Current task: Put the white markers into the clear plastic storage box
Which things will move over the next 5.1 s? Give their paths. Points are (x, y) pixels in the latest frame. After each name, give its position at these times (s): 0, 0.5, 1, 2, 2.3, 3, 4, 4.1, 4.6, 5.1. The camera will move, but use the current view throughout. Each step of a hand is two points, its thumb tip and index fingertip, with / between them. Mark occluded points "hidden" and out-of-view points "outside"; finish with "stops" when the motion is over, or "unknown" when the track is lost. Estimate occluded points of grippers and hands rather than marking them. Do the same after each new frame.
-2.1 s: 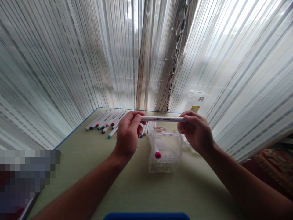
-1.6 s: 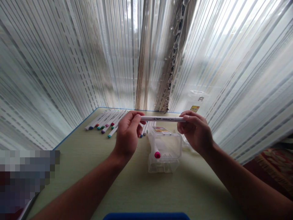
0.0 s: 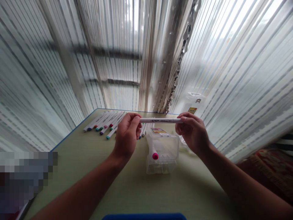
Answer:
left hand: (141, 117)/(141, 120) (141, 117)/(140, 120) (138, 116)/(138, 116) (142, 116)/(140, 116) (143, 117)/(141, 116) (144, 116)/(146, 119) (142, 116)/(143, 116) (142, 116)/(143, 116) (145, 117)/(143, 117) (148, 118)/(144, 119)
right hand: (181, 119)/(180, 120) (180, 118)/(179, 119) (176, 117)/(174, 112) (177, 116)/(175, 117) (175, 118)/(175, 115) (175, 118)/(171, 119) (173, 119)/(172, 114) (173, 119)/(172, 114) (176, 116)/(172, 118) (173, 118)/(172, 118)

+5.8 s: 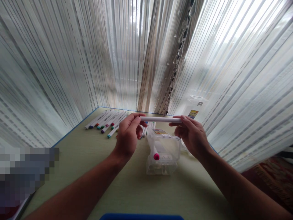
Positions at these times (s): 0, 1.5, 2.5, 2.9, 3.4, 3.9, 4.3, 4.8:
left hand: (142, 118)/(145, 117) (152, 119)/(147, 119) (152, 119)/(147, 119) (146, 115)/(147, 116) (146, 117)/(147, 116) (148, 118)/(147, 116) (156, 123)/(152, 116) (152, 119)/(150, 116)
right hand: (180, 116)/(174, 118) (177, 118)/(175, 120) (176, 119)/(175, 120) (181, 115)/(174, 117) (180, 115)/(173, 118) (176, 118)/(174, 116) (174, 120)/(172, 118) (174, 120)/(173, 118)

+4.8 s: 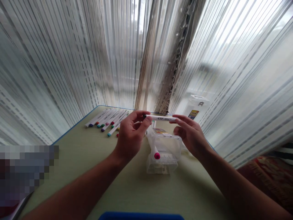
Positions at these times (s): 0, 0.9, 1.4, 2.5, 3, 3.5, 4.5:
left hand: (153, 118)/(150, 115) (147, 120)/(146, 119) (151, 119)/(148, 117) (147, 118)/(146, 118) (155, 121)/(150, 118) (148, 118)/(145, 116) (145, 115)/(144, 117)

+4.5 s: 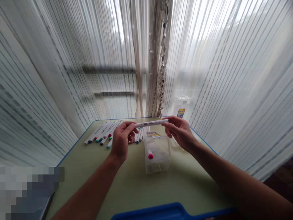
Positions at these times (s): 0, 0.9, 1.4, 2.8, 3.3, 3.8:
white marker with black cap: (152, 123) (156, 129) (163, 141) (162, 153) (154, 152) (153, 150)
left hand: (136, 125)/(136, 126) (136, 122)/(138, 133) (141, 126)/(142, 133) (137, 127)/(142, 131) (139, 129)/(145, 132) (144, 131)/(149, 136)
right hand: (164, 124)/(163, 121) (175, 133)/(174, 129) (190, 155)/(185, 150) (167, 166)/(169, 160) (155, 162)/(156, 159) (153, 161)/(155, 158)

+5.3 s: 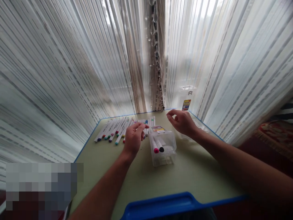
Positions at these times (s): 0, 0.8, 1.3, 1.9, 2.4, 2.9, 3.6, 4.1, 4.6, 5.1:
white marker with green cap: (100, 133) (100, 133) (100, 133) (100, 133) hidden hidden (100, 134) (114, 105) (142, 114) (148, 121)
left hand: (146, 124)/(148, 129) (145, 128)/(148, 133) (144, 129)/(146, 133) (140, 125)/(142, 129) (128, 117)/(128, 118) (105, 128)/(101, 125) (109, 130)/(103, 130) (116, 108)/(115, 110) (150, 116)/(144, 112) (150, 125)/(150, 120)
right hand: (168, 116)/(167, 118) (168, 122)/(167, 124) (167, 124)/(167, 126) (167, 123)/(167, 126) (167, 123)/(166, 125) (167, 123)/(167, 125) (167, 123)/(167, 125) (167, 122)/(167, 124) (167, 121)/(166, 123) (169, 115)/(165, 113)

